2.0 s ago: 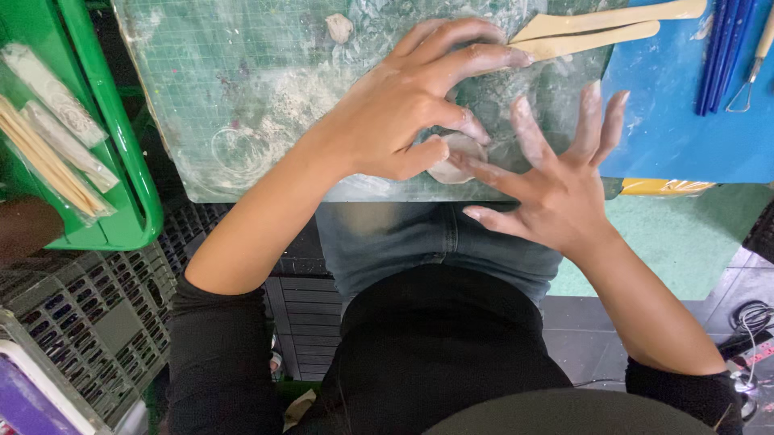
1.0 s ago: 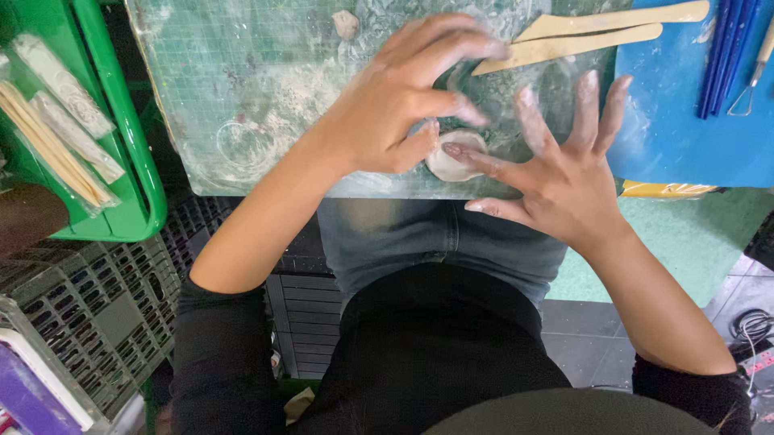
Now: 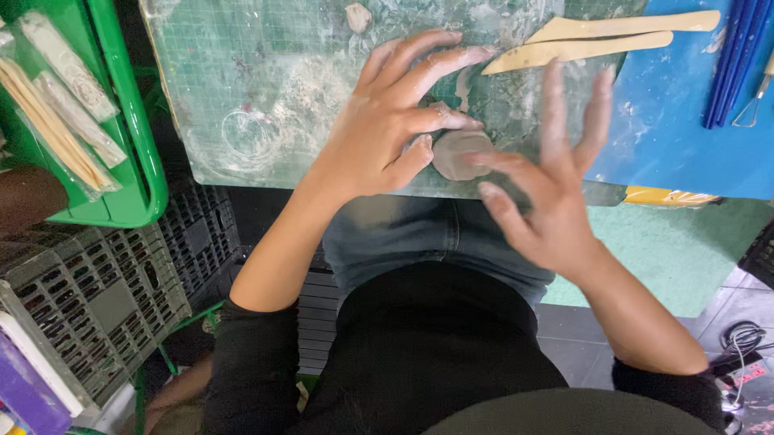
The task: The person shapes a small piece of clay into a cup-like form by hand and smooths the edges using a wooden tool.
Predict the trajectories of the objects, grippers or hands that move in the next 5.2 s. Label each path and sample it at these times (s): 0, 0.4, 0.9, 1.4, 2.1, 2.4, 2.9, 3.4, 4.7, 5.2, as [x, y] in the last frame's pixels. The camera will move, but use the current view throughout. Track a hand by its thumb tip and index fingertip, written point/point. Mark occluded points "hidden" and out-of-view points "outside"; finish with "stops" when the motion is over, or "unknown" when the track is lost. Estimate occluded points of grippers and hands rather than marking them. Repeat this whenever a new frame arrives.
left hand: [428, 144]/[466, 128] [428, 144]/[469, 128] [429, 142]/[464, 128] [428, 148]/[460, 135] [456, 155]/[456, 138] [448, 144]/[449, 138] [431, 160]/[456, 141] [447, 161]/[472, 132] [459, 189]/[446, 108] [454, 196]/[450, 108]
right hand: [479, 182]/[473, 163] [471, 179]/[467, 150] [492, 183]/[481, 160] [496, 185]/[482, 148] [539, 174]/[541, 158] [538, 194]/[545, 181] [558, 197]/[567, 171] [536, 189]/[547, 165] [480, 219]/[487, 187] [469, 219]/[473, 186]

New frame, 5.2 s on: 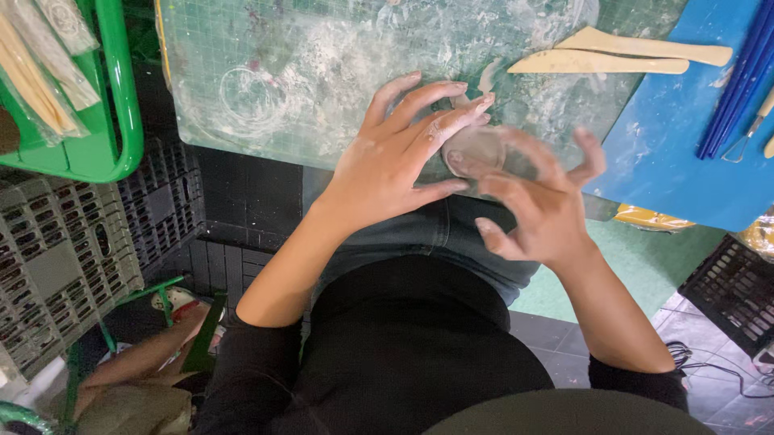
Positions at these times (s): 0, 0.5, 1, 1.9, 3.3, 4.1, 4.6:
left hand: [464, 192]/[485, 101] [456, 194]/[486, 103] [459, 195]/[476, 110] [468, 199]/[469, 90] [429, 214]/[410, 132] [427, 218]/[380, 135] [428, 236]/[385, 158]
right hand: [474, 216]/[480, 185] [472, 213]/[480, 198] [472, 201]/[473, 179] [467, 193]/[491, 154] [442, 229]/[469, 159] [434, 217]/[466, 168] [450, 220]/[463, 201]

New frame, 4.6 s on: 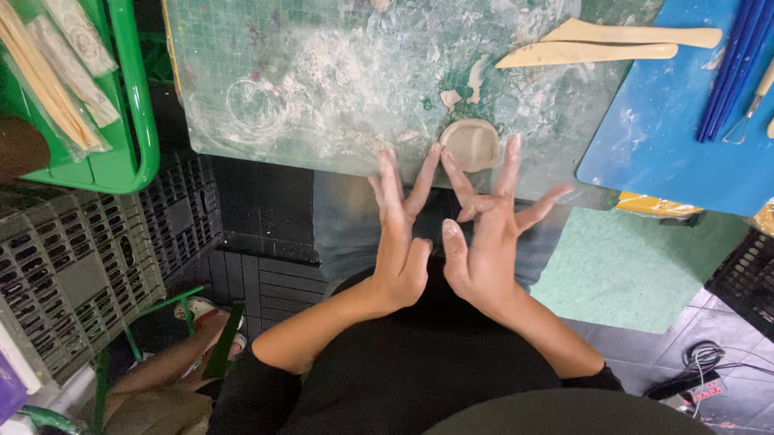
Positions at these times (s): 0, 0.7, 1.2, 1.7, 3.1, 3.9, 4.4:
left hand: [426, 232]/[380, 156] [443, 248]/[389, 165] [447, 248]/[393, 167] [438, 237]/[370, 174] [439, 181]/[440, 150] [436, 186]/[451, 182] [442, 183]/[462, 182]
right hand: [448, 214]/[461, 196] [475, 198]/[497, 200] [460, 199]/[480, 197] [494, 186]/[518, 186] [472, 204]/[468, 173] [477, 211]/[473, 169] [486, 215]/[479, 174]

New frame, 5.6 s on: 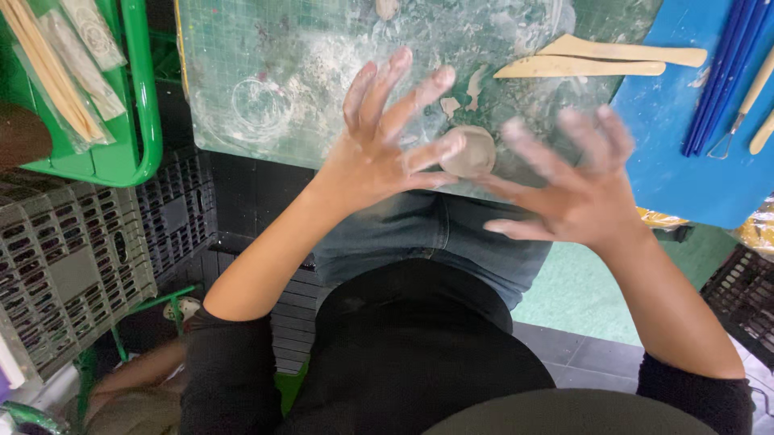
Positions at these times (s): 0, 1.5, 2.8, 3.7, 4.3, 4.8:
left hand: [443, 192]/[459, 142] [429, 156]/[414, 96] [482, 189]/[485, 135] [446, 185]/[449, 143] [456, 173]/[464, 138] [463, 176]/[479, 151]
right hand: [487, 227]/[481, 175] [519, 151]/[529, 144] [533, 173]/[544, 172] [542, 196]/[542, 172] [539, 175]/[536, 167] [501, 168]/[515, 161]

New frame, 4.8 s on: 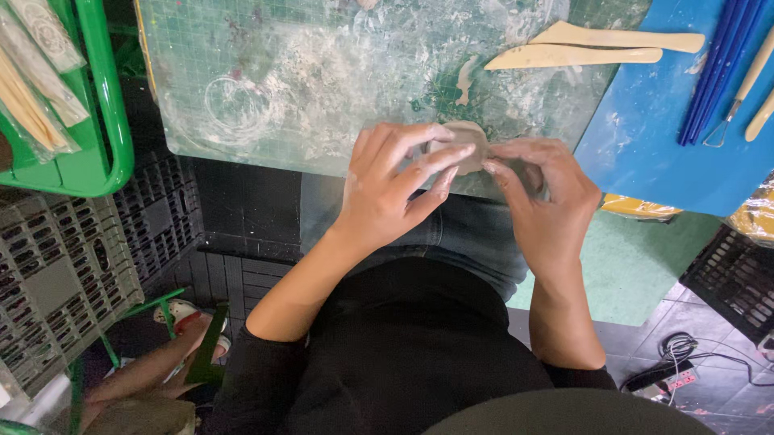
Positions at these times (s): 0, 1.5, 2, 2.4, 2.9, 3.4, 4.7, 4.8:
small round grey clay dish: [460, 147] [458, 150] [459, 218] [459, 218] [459, 190] [460, 160] [452, 152] [452, 152]
left hand: [451, 173]/[467, 147] [441, 179]/[433, 168] [431, 205]/[431, 193] [440, 200]/[436, 189] [420, 118]/[456, 112] [422, 148]/[470, 150] [436, 150]/[416, 141] [436, 145]/[418, 134]
right hand: [490, 161]/[504, 154] [528, 140]/[521, 119] outside outside [433, 154]/[450, 117] [468, 164]/[478, 147] [560, 151]/[555, 154] [536, 156]/[544, 155]

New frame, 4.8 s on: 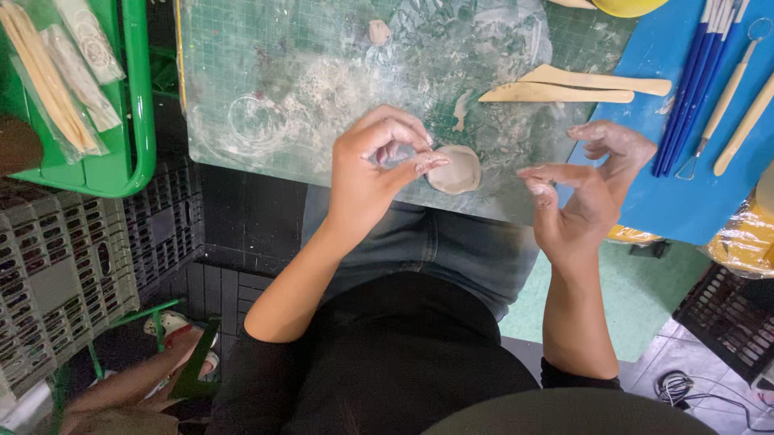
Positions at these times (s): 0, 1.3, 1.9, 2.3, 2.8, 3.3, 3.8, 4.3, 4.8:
left hand: [440, 162]/[424, 152] [441, 154]/[430, 138] [446, 153]/[429, 139] [445, 154]/[428, 139] [443, 155]/[428, 138] [444, 162]/[437, 147] [455, 182]/[455, 144] [431, 162]/[449, 135] [404, 141]/[397, 105]
right hand: [528, 175]/[536, 175] [496, 177]/[522, 177] [485, 190]/[489, 176] [487, 196]/[476, 181] [494, 193]/[481, 182] [499, 197]/[487, 181] [508, 184]/[521, 169] [483, 181]/[493, 179] [493, 190]/[480, 176]

